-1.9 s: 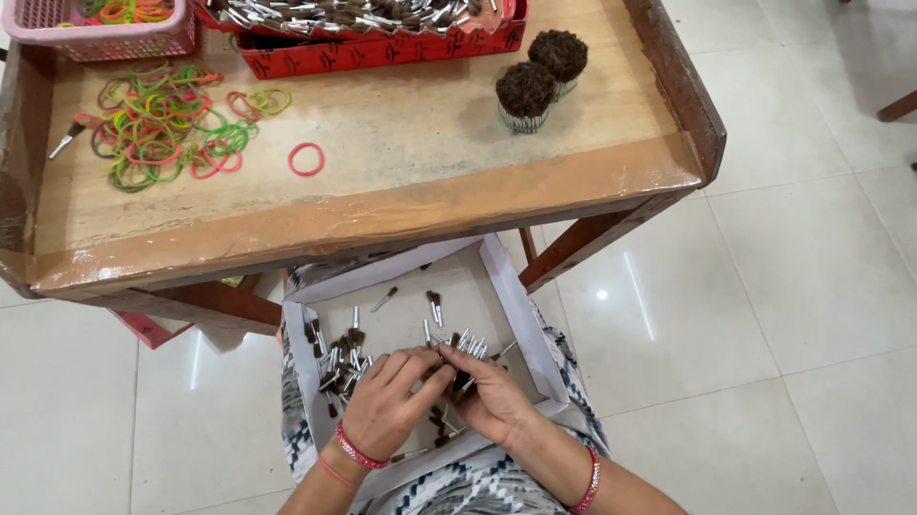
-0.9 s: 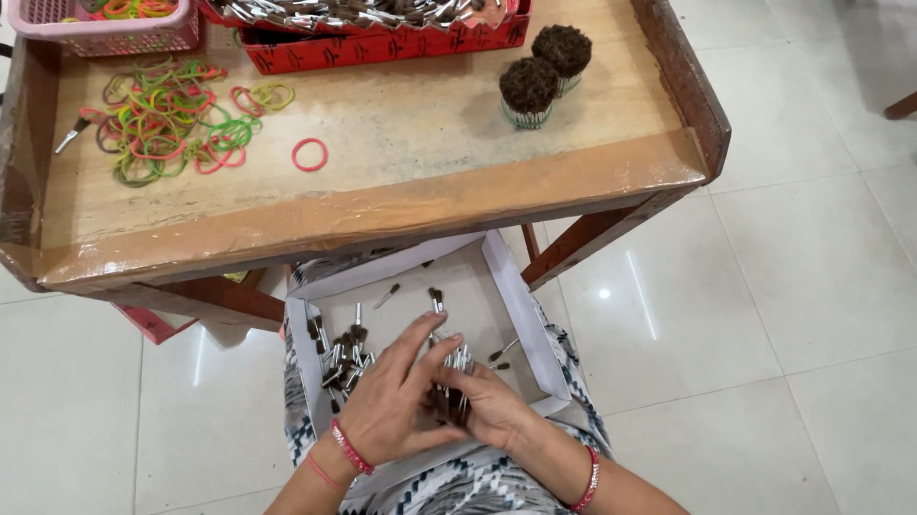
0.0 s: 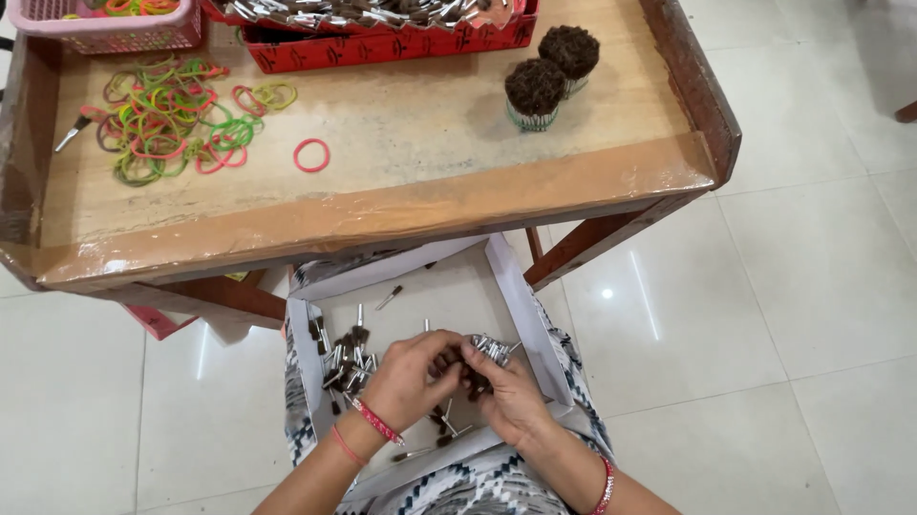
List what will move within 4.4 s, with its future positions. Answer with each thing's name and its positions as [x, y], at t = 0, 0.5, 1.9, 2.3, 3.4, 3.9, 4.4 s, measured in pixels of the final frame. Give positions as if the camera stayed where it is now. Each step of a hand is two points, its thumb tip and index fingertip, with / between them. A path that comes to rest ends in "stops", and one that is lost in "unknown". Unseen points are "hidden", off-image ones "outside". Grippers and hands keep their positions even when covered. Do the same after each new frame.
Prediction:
bundle of small brushes: [484, 362] [480, 372] [517, 361] [482, 381] [496, 367] [515, 358] [515, 366]
left hand: [457, 368]/[463, 343] [438, 338]/[444, 321] [433, 431]/[442, 409] [448, 394]/[447, 369] [423, 423]/[424, 404] [448, 443]/[450, 416] [492, 380]/[492, 346]
right hand: [473, 349]/[466, 349] [480, 345]/[464, 355] [508, 344]/[501, 348] [474, 371]/[464, 371] [481, 366]/[475, 358] [508, 346]/[495, 345] [505, 357]/[496, 350]

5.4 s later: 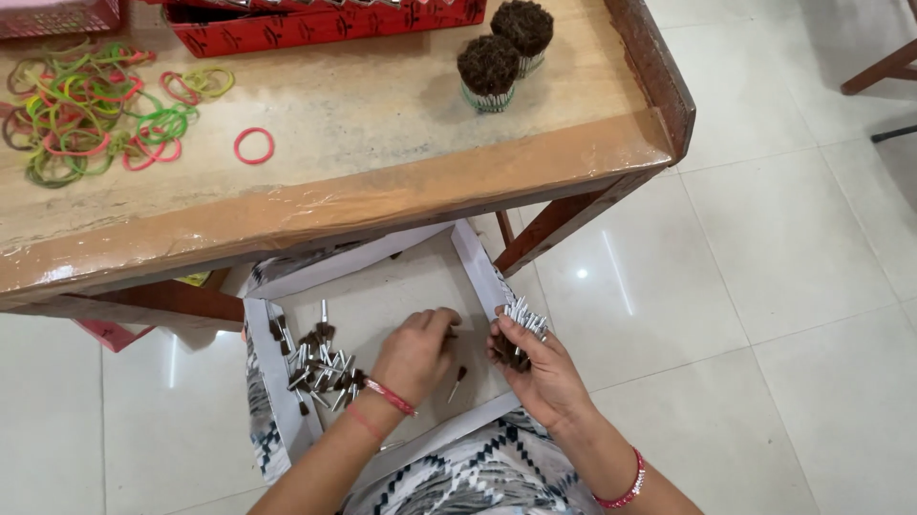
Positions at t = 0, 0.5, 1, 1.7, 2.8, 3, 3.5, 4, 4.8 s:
bundle of small brushes: [519, 333] [502, 338] [451, 368] [416, 378] [428, 374] [427, 378] [433, 377] [438, 379] [449, 366]
left hand: [445, 349]/[455, 322] [468, 389]/[461, 359] [408, 383]/[409, 358] [388, 388]/[390, 369] [425, 415]/[430, 327] [434, 421]/[436, 345] [280, 338]/[281, 301] [267, 364]/[235, 332] [363, 360]/[360, 347]
right hand: [510, 322]/[499, 316] [493, 329]/[482, 329] [441, 362]/[429, 362] [411, 348]/[399, 365] [411, 369]/[404, 367] [413, 375]/[406, 371] [417, 370]/[409, 370] [422, 372]/[414, 371] [435, 356]/[428, 354]

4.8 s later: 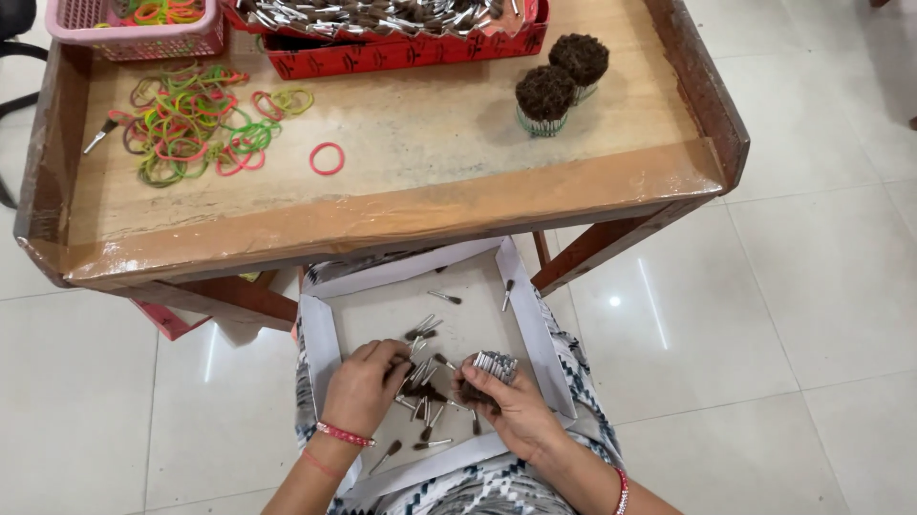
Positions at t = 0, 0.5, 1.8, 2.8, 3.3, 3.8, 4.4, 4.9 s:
bundle of small brushes: [487, 381] [484, 378] [504, 366] [504, 362] [514, 370] [509, 374] [493, 378] [482, 392]
left hand: [406, 366]/[404, 354] [399, 313]/[401, 297] [481, 367]/[494, 349] [482, 344]/[482, 310] [468, 341]/[477, 322] [503, 310]/[524, 300] [485, 428]/[508, 336] [487, 420]/[508, 365]
right hand: [475, 369]/[466, 366] [473, 370]/[463, 373] [500, 349]/[492, 352] [498, 354]/[494, 351] [503, 359]/[498, 358] [499, 364]/[491, 363] [482, 361]/[472, 359] [464, 386]/[458, 372]

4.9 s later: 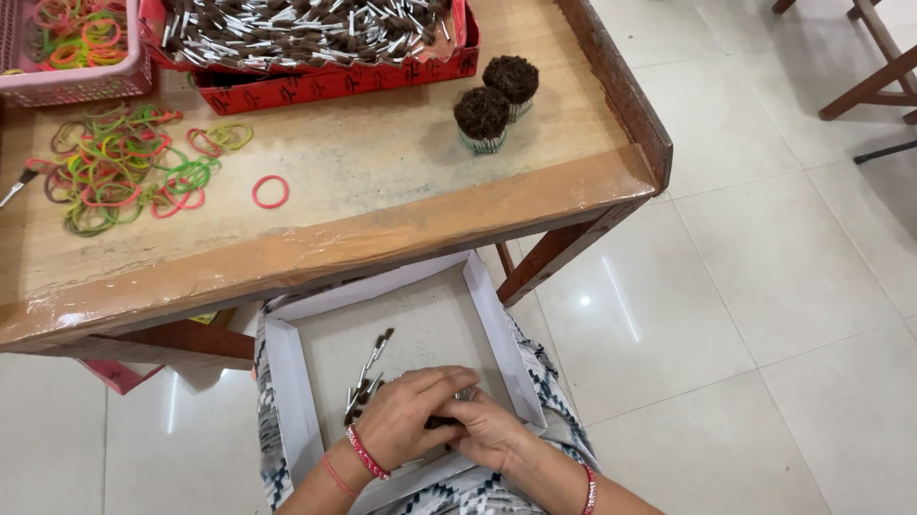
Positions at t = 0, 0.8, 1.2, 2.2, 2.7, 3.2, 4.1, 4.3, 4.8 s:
bundle of small brushes: [453, 406] [453, 387] [456, 383] [440, 391] [463, 381] [443, 395] [445, 412] [463, 376] [465, 376]
left hand: [458, 434]/[473, 377] [384, 377]/[382, 364] [386, 404]/[379, 389] [402, 399]/[404, 387] [408, 412]/[401, 390] [428, 422]/[432, 406] [454, 443]/[455, 371] [461, 428]/[439, 392] [447, 419]/[441, 405]
right hand: [435, 403]/[428, 390] [434, 382]/[431, 376] [443, 376]/[435, 382] [426, 396]/[422, 392] [451, 377]/[444, 374] [437, 389]/[427, 392] [432, 405]/[423, 400] [456, 359]/[446, 358] [459, 357]/[451, 353]

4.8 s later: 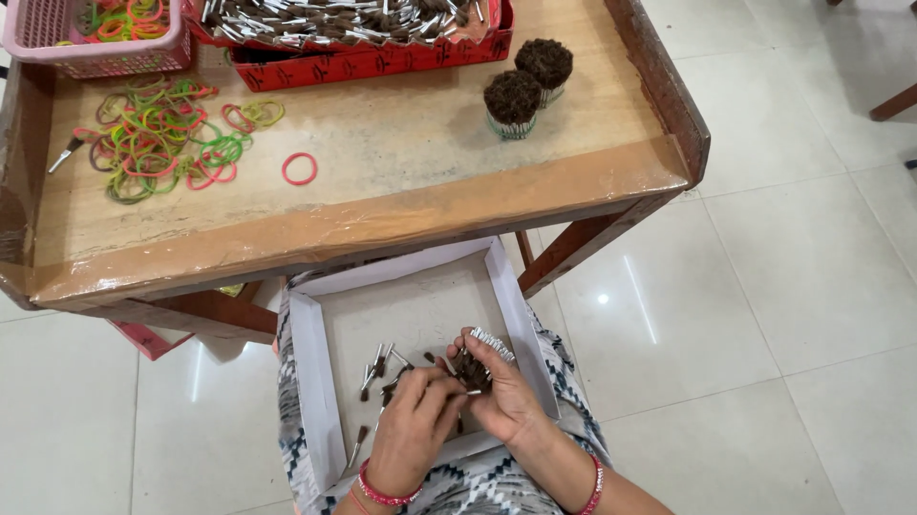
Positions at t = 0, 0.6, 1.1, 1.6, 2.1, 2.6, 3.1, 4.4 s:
bundle of small brushes: [480, 359] [463, 380] [467, 419] [461, 373] [461, 378] stops
left hand: [460, 399]/[456, 385] [453, 409]/[463, 341] [474, 455]/[478, 385] [376, 380]/[377, 366] [396, 376]/[394, 360] [390, 380]/[386, 365] [363, 433]/[368, 405] [435, 412]/[439, 386]
right hand: [474, 341]/[467, 337] [452, 371]/[443, 361] [449, 417]/[435, 398] [442, 371]/[440, 366] [443, 375]/[439, 367] [443, 377]/[439, 374] [447, 379]/[449, 375] [448, 375]/[441, 379]

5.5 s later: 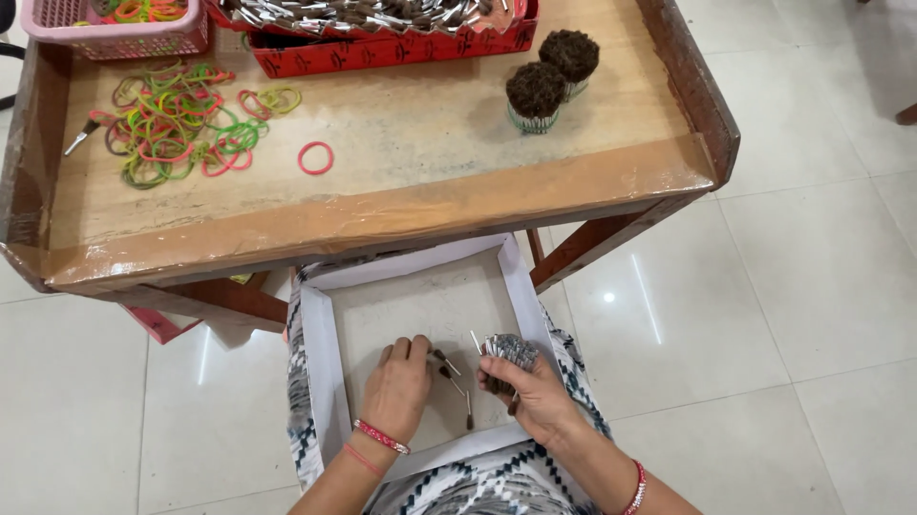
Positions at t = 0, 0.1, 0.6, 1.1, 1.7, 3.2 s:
bundle of small brushes: [506, 363] [504, 365] [486, 374] [506, 366] [509, 361] [518, 356]
left hand: [426, 366]/[421, 350] [423, 366]/[423, 351] [468, 393]/[457, 318] [391, 352]/[411, 330] [445, 379]/[450, 361] [476, 418]/[480, 397]
right hand: [490, 361]/[487, 356] [486, 365]/[487, 360] [472, 370]/[466, 367] [492, 356]/[485, 356] [497, 352]/[491, 347] [504, 354]/[498, 340]

